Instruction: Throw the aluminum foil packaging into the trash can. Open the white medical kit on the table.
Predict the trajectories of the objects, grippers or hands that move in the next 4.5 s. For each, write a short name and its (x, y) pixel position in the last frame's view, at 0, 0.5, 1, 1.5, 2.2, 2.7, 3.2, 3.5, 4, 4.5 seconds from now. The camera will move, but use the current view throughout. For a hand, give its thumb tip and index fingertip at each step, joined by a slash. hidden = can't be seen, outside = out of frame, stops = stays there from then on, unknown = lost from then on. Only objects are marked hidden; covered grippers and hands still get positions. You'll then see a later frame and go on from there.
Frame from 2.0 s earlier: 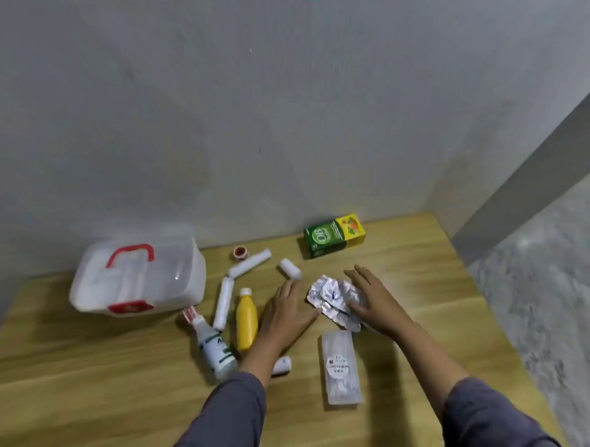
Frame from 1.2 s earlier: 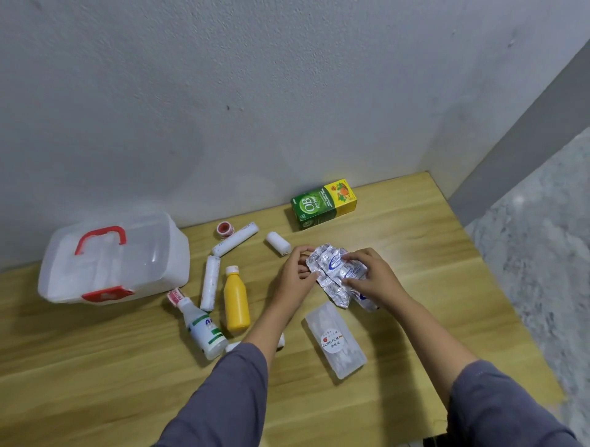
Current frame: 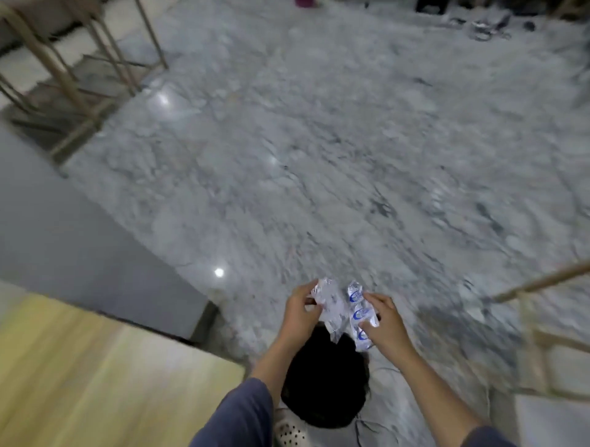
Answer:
crumpled silver foil packaging: (331, 308) (483, 321) hidden hidden hidden hidden hidden hidden hidden hidden
foil strip with blue print: (360, 315) (540, 346) hidden hidden hidden hidden hidden hidden hidden hidden
white medical kit with red handle: outside outside outside outside outside (169, 156) (65, 283) (115, 309) (121, 343) (109, 340)
left hand: (316, 310)/(316, 285) (479, 320)/(474, 286) (563, 440)/(549, 406) outside/(532, 429) (472, 265)/(474, 219) (148, 202)/(74, 112) (41, 332)/outside (97, 350)/(22, 341) (81, 411)/(45, 380) (46, 440)/(3, 403)
right hand: (365, 327)/(363, 298) (543, 368)/(554, 328) outside outside (581, 320)/outside (192, 212)/(161, 127) outside/(5, 311) (81, 345)/(78, 330) (14, 356)/(22, 354) outside

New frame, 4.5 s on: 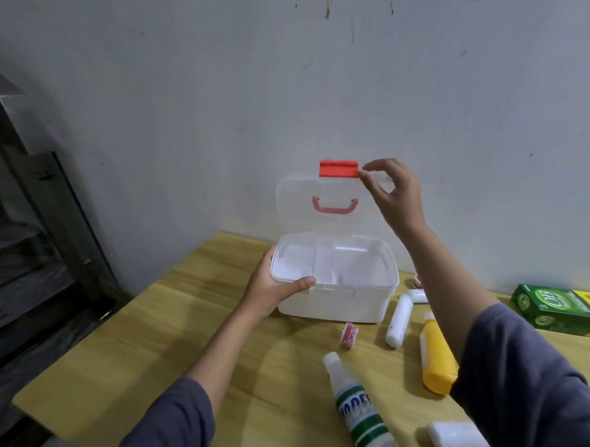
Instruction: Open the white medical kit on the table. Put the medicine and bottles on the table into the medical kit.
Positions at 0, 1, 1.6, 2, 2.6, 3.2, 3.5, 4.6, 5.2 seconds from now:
white medical kit with red handle: (335, 275) (306, 241) (299, 233) (341, 253) (387, 281) (398, 284) (365, 257) (360, 267) (343, 276)
green and yellow medicine box: (559, 310) (559, 310) (424, 244) (490, 277) (474, 257) (450, 265) (404, 238) (377, 254) (452, 359)
left hand: (313, 281)/(293, 244) (295, 238)/(267, 218) (290, 234)/(257, 211) (332, 255)/(305, 226) (377, 284)/(345, 250) (394, 280)/(358, 246) (355, 254)/(321, 221) (346, 259)/(318, 229) (332, 272)/(308, 250)
right hand: (363, 172)/(363, 172) (419, 207)/(417, 203) (419, 260)/(417, 247) (467, 277)/(500, 277) (478, 281)/(491, 252) (473, 262)/(457, 246) (412, 235)/(400, 221) (381, 264)/(371, 256) (372, 258)/(368, 255)

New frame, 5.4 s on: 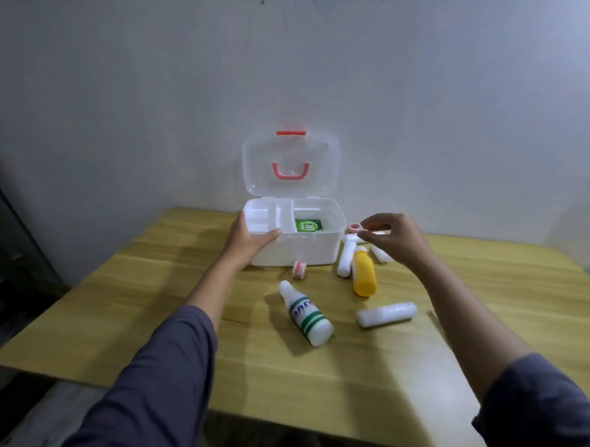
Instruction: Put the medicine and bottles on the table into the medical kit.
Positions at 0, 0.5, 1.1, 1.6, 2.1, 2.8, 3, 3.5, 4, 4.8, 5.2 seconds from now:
white medical kit with red handle: (294, 232) (232, 194) (378, 302) (408, 298) (362, 228) (317, 222) (307, 222) (315, 233) (359, 259) (339, 230) (321, 216)
clear plastic case with round label: hidden (398, 257) (522, 337) (456, 287) (384, 210) (330, 217) stops
yellow bottle with white cap: (363, 273) (363, 273) (363, 273) (363, 273) (363, 273) (363, 273) (363, 273) (404, 264) (404, 236) (355, 222) (335, 207)
left hand: (282, 232)/(255, 210) (220, 189)/(179, 178) (375, 305)/(338, 255) (403, 303)/(364, 235) (350, 227)/(324, 180) (310, 222)/(284, 192) (301, 221)/(272, 194) (310, 233)/(278, 208) (354, 260)/(320, 223) (339, 229)/(300, 196) (312, 212)/(270, 185)
right hand: (360, 234)/(362, 228) (381, 268)/(405, 258) (481, 336)/(507, 289) (443, 295)/(443, 250) (389, 227)/(380, 196) (375, 213)/(377, 201) (366, 247)/(385, 241) (398, 256)/(406, 261) (389, 243)/(409, 223) (354, 223)/(360, 223) (317, 265)/(333, 256)

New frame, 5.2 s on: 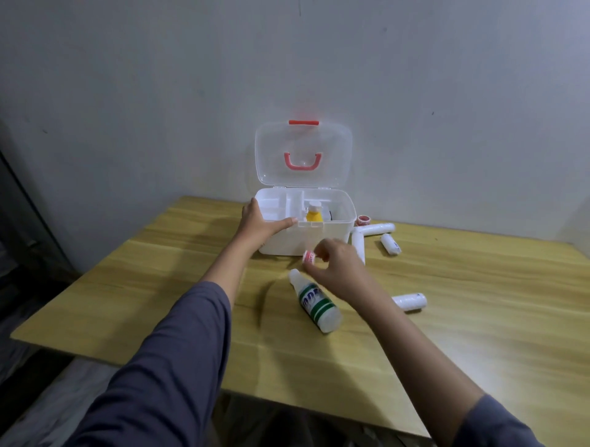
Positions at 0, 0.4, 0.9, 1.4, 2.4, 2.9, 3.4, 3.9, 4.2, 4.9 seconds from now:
white medical kit with red handle: (303, 223) (305, 219) (317, 267) (317, 254) (274, 202) (322, 244) (337, 246) (305, 239) (309, 253) (341, 276)
white bottle with green stripes: (315, 302) (319, 289) (366, 253) (352, 252) (374, 243) stops
long white gauze roll: (407, 302) (407, 302) (407, 302) (407, 302) (370, 291) (409, 322) (426, 308) (391, 285) (409, 296) (443, 245)
long white gauze roll: (359, 246) (359, 246) (359, 246) (359, 246) (359, 246) (359, 246) (397, 290) (367, 279) (384, 283) (416, 237)
left hand: (295, 219)/(257, 197) (297, 215)/(259, 194) (311, 263)/(276, 239) (306, 249)/(271, 222) (264, 199)/(225, 178) (308, 240)/(274, 214) (322, 242)/(284, 213) (293, 235)/(255, 209) (298, 249)/(262, 224) (336, 277)/(305, 238)
right hand: (301, 262)/(314, 255) (301, 281)/(314, 283) (351, 237)/(364, 218) (339, 245)/(361, 251) (339, 268)/(388, 254) (369, 280)/(396, 275) (392, 284)/(397, 283) (362, 286)/(379, 279) (382, 290)/(383, 298) (397, 234)/(401, 225)

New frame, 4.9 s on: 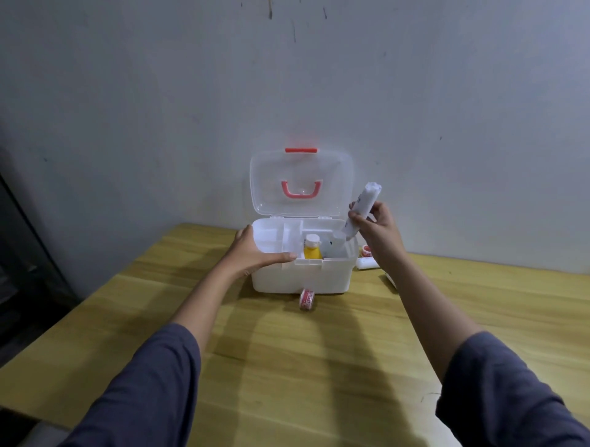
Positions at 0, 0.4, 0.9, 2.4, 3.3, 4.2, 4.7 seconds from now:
white medical kit with red handle: (302, 257) (294, 230) (282, 217) (268, 214) (281, 232) (318, 249) (306, 220)
long white gauze roll: (365, 208) (339, 179) (328, 162) (301, 177) stops
long white gauze roll: (360, 211) (335, 181) (325, 166) (298, 177) stops
long white gauze roll: (368, 263) (368, 263) (368, 263) (368, 263) (339, 240) (291, 212) (269, 186)
short white gauze roll: (391, 279) (391, 279) (391, 279) (340, 227) (347, 247) (288, 220) (262, 201)
left hand: (295, 256)/(268, 225) (290, 231)/(264, 198) (275, 215)/(253, 186) (259, 211)/(236, 186) (277, 230)/(254, 206) (311, 253)/(285, 221) (299, 224)/(269, 186)
right hand: (351, 213)/(356, 205) (332, 202)/(335, 191) (322, 190)/(325, 167) (338, 234)/(344, 211) (346, 252)/(352, 246) (289, 225)/(287, 208) (273, 195)/(271, 194)

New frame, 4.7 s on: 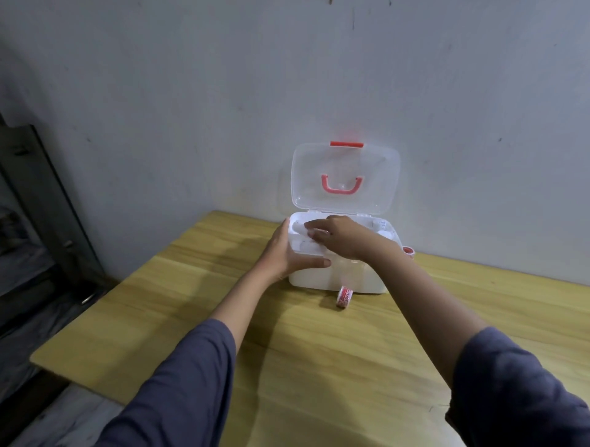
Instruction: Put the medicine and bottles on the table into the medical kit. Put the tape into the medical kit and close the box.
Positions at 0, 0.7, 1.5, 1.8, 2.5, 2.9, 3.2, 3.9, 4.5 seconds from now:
white medical kit with red handle: (341, 258) (310, 262) (309, 259) (298, 252) (276, 249) (301, 259) (343, 260) (323, 297) (358, 279)
long white gauze roll: (318, 232) (288, 233) (283, 234) (258, 236) stops
short white gauze roll: (309, 245) (264, 246) stops
red and white tape roll: (344, 297) (344, 297) (344, 297) (344, 297) (339, 287) (370, 271) (410, 264) (346, 248) (317, 249)
red and white tape roll: (407, 252) (407, 252) (407, 252) (407, 252) (407, 252) (407, 252) (392, 251) (354, 249) (325, 240)
left hand: (336, 263)/(303, 220) (305, 266)/(277, 228) (298, 265)/(277, 227) (288, 260)/(266, 225) (265, 258)/(240, 222) (286, 269)/(268, 229) (327, 267)/(298, 228) (312, 306)/(290, 270) (344, 287)/(322, 239)
right hand: (310, 232)/(307, 230) (302, 233)/(309, 230) (298, 245)/(293, 241) (312, 247)/(306, 245) (344, 290)/(342, 281) (371, 271)/(366, 250) (408, 261)/(402, 251) (339, 248)/(336, 236) (313, 250)/(314, 231)

